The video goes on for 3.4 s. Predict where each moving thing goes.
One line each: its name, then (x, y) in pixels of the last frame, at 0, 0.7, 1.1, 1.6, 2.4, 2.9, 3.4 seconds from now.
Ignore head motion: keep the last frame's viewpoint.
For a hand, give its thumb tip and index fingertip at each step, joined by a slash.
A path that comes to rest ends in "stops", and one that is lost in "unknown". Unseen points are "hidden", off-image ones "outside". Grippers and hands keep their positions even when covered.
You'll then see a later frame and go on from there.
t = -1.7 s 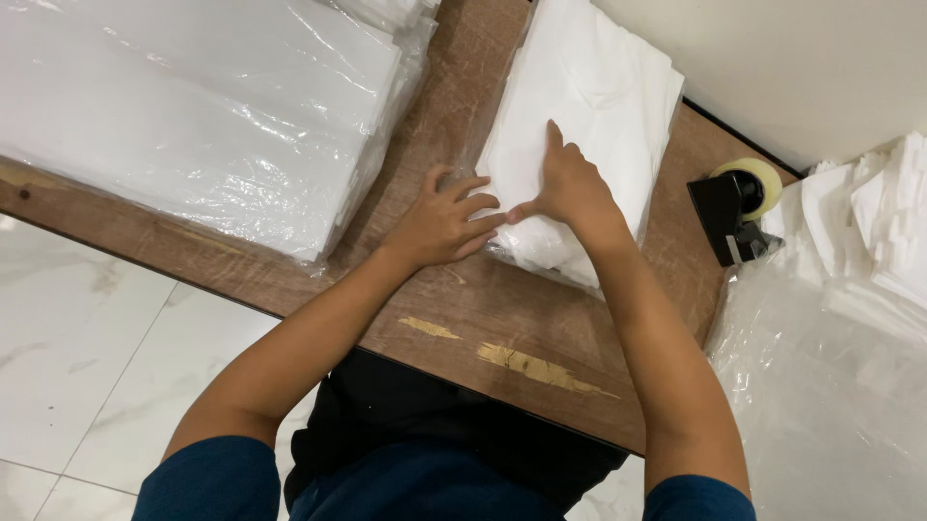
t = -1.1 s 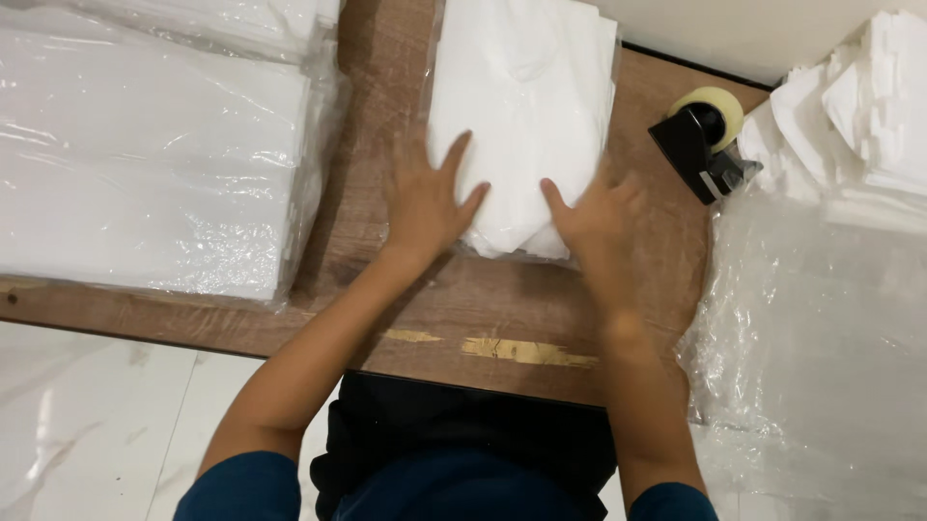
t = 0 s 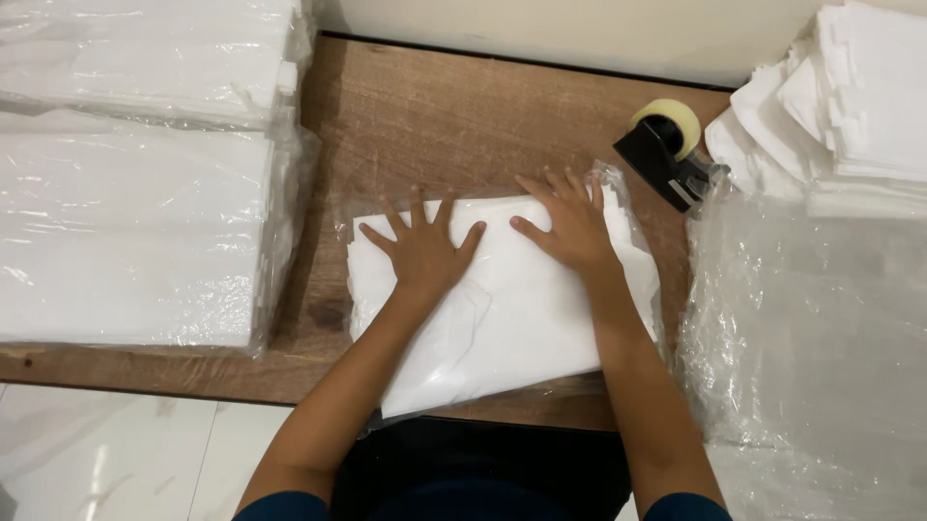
plastic-wrapped pack of white bags: (504, 292) (496, 295) (497, 298) (500, 278) (485, 280) stops
left hand: (479, 223)/(447, 197) (477, 227)/(449, 199) (429, 225)/(382, 179) (377, 238)/(362, 223) (375, 294)/(401, 273) (440, 196)/(417, 194) (436, 195)/(414, 200)
right hand: (508, 218)/(516, 181) (510, 221)/(516, 190) (621, 186)/(621, 150) (639, 226)/(644, 219) (613, 282)/(613, 263) (534, 196)/(562, 202) (535, 191)/(555, 206)

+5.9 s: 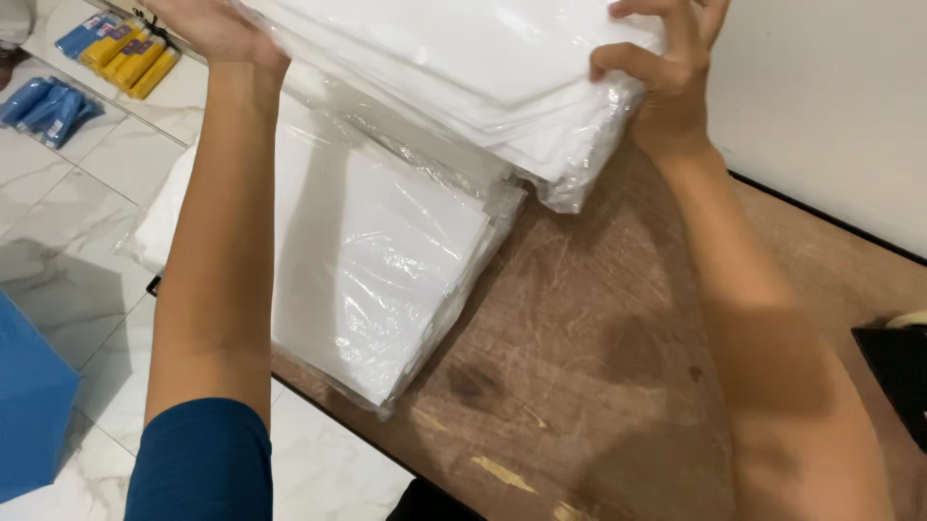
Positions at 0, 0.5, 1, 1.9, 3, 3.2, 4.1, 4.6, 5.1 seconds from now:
plastic-wrapped pack of white bags: (456, 36) (466, 50) (442, 53) (414, 58) (477, 47) (709, 256) stops
right hand: (607, 38)/(600, 72) (574, 101)/(540, 61) (494, 71)/(512, 31) (496, 95)/(513, 53) (548, 114)/(555, 74) (556, 247)/(576, 183) outside outside outside

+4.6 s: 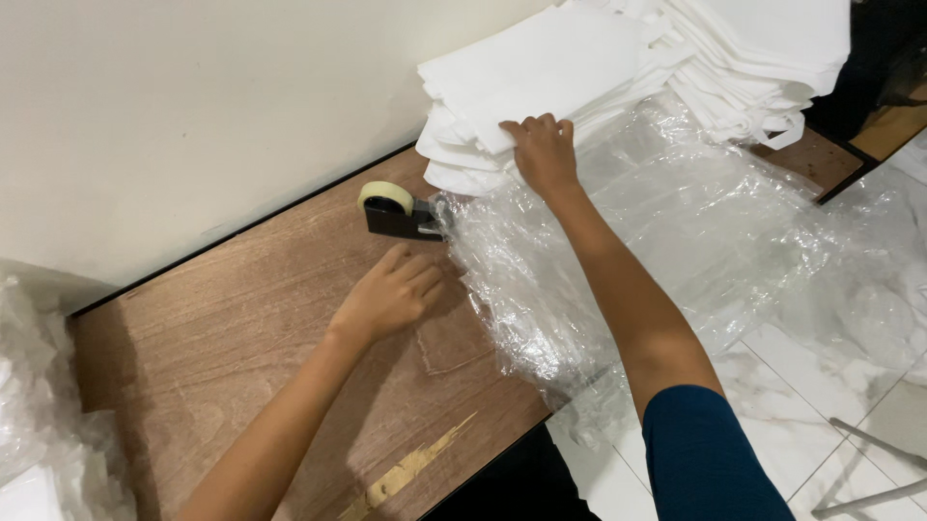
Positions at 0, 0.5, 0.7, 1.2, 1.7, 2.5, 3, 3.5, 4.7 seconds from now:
bunch of flat white bags: (536, 75) (527, 126) (521, 142) (504, 161) (432, 249) (345, 414) (345, 414) (339, 416) (332, 393)
left hand: (434, 292)/(439, 286) (455, 196)/(474, 170) (442, 213)/(463, 182) (372, 260)/(390, 225) (289, 385)/(261, 350) (319, 466)/(307, 435) (302, 467)/(265, 428) (299, 464)/(249, 430) (321, 410)/(303, 375)
right hand: (524, 151)/(506, 129) (492, 205)/(506, 171) (656, 126)/(643, 151) (588, 173)/(618, 124) (547, 253)/(553, 214) (380, 408)/(363, 381) (383, 408)/(370, 358) (388, 390)/(391, 339) (326, 416)/(308, 387)

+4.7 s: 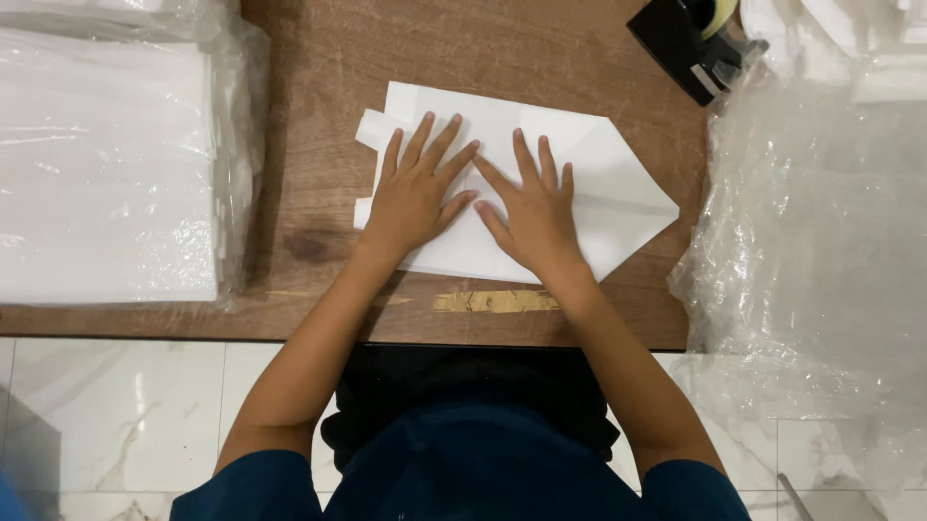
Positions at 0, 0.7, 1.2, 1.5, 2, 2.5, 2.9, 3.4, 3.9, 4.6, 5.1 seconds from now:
bunch of flat white bags: (514, 188) (515, 187) (510, 187) (518, 189) (517, 195) (494, 202) stops
bunch of flat white bags: outside outside outside outside outside outside outside outside outside outside (540, 167)
left hand: (477, 193)/(479, 143) (474, 195)/(468, 145) (446, 162)/(448, 152) (470, 187)/(463, 148) (472, 192)/(453, 144) (460, 205)/(436, 156) (476, 196)/(444, 142) (764, 90)/(857, 18) outside (822, 23)/outside (373, 161)/(341, 97)
right hand: (480, 203)/(476, 160) (592, 188)/(612, 147) (590, 187)/(612, 147) (591, 187)/(612, 148) (590, 196)/(609, 159) (647, 259)/(636, 232) outside (880, 47)/(894, 26) outside outside (698, 206)/(756, 148)

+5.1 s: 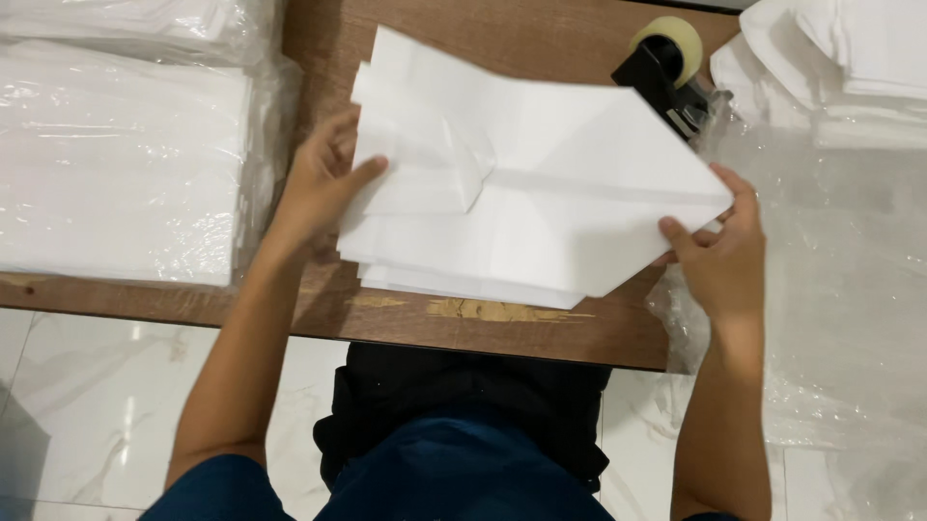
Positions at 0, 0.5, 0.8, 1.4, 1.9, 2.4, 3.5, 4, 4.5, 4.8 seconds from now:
bunch of flat white bags: (529, 181) (496, 213) (495, 217) (497, 215) (493, 217) (506, 216) (512, 236) stops
bunch of flat white bags: (884, 43) (884, 43) (884, 43) (884, 43) (884, 43) (884, 43) outside outside (904, 137) (575, 229)
left hand: (383, 163)/(361, 111) (440, 211)/(437, 167) (477, 203)/(490, 177) (480, 204)/(489, 176) (441, 210)/(442, 170) (451, 209)/(449, 160) (456, 197)/(446, 148) (833, 95)/(877, 100) outside (434, 164)/(431, 142)
right hand: (667, 220)/(717, 171) (570, 243)/(588, 204) (473, 219)/(471, 177) (566, 236)/(598, 194) (567, 237)/(600, 197) (592, 247)/(590, 217) (872, 117)/(859, 95) (875, 143)/(891, 128) outside (736, 262)/(791, 220)

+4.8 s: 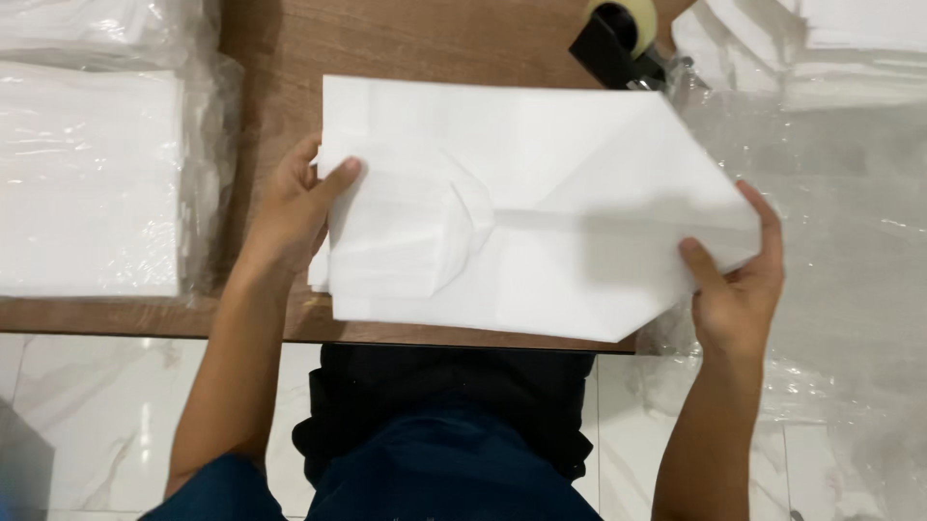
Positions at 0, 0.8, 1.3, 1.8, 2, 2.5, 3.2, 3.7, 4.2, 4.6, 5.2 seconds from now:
bunch of flat white bags: (529, 214) (443, 198) (443, 197) (440, 203) (401, 234) (411, 200) (435, 206) (408, 199) (431, 178) (426, 182) (436, 198)
left hand: (358, 160)/(360, 136) (439, 217)/(445, 177) (441, 219)/(447, 178) (321, 187)/(221, 94) (239, 242)/(263, 237) (289, 262)/(337, 201) (416, 229)/(405, 179) (277, 224)/(203, 165) (285, 208)/(312, 204) (332, 206)/(300, 164) (347, 216)/(302, 166)
right hand: (686, 239)/(741, 190) (457, 221)/(467, 174) (556, 207)/(597, 176) (667, 224)/(736, 190) (692, 265)/(701, 260) (524, 249)/(493, 232) (550, 216)/(579, 190) (624, 243)/(668, 241) (625, 225)/(589, 211) (564, 204)/(595, 170) (560, 240)/(600, 197)

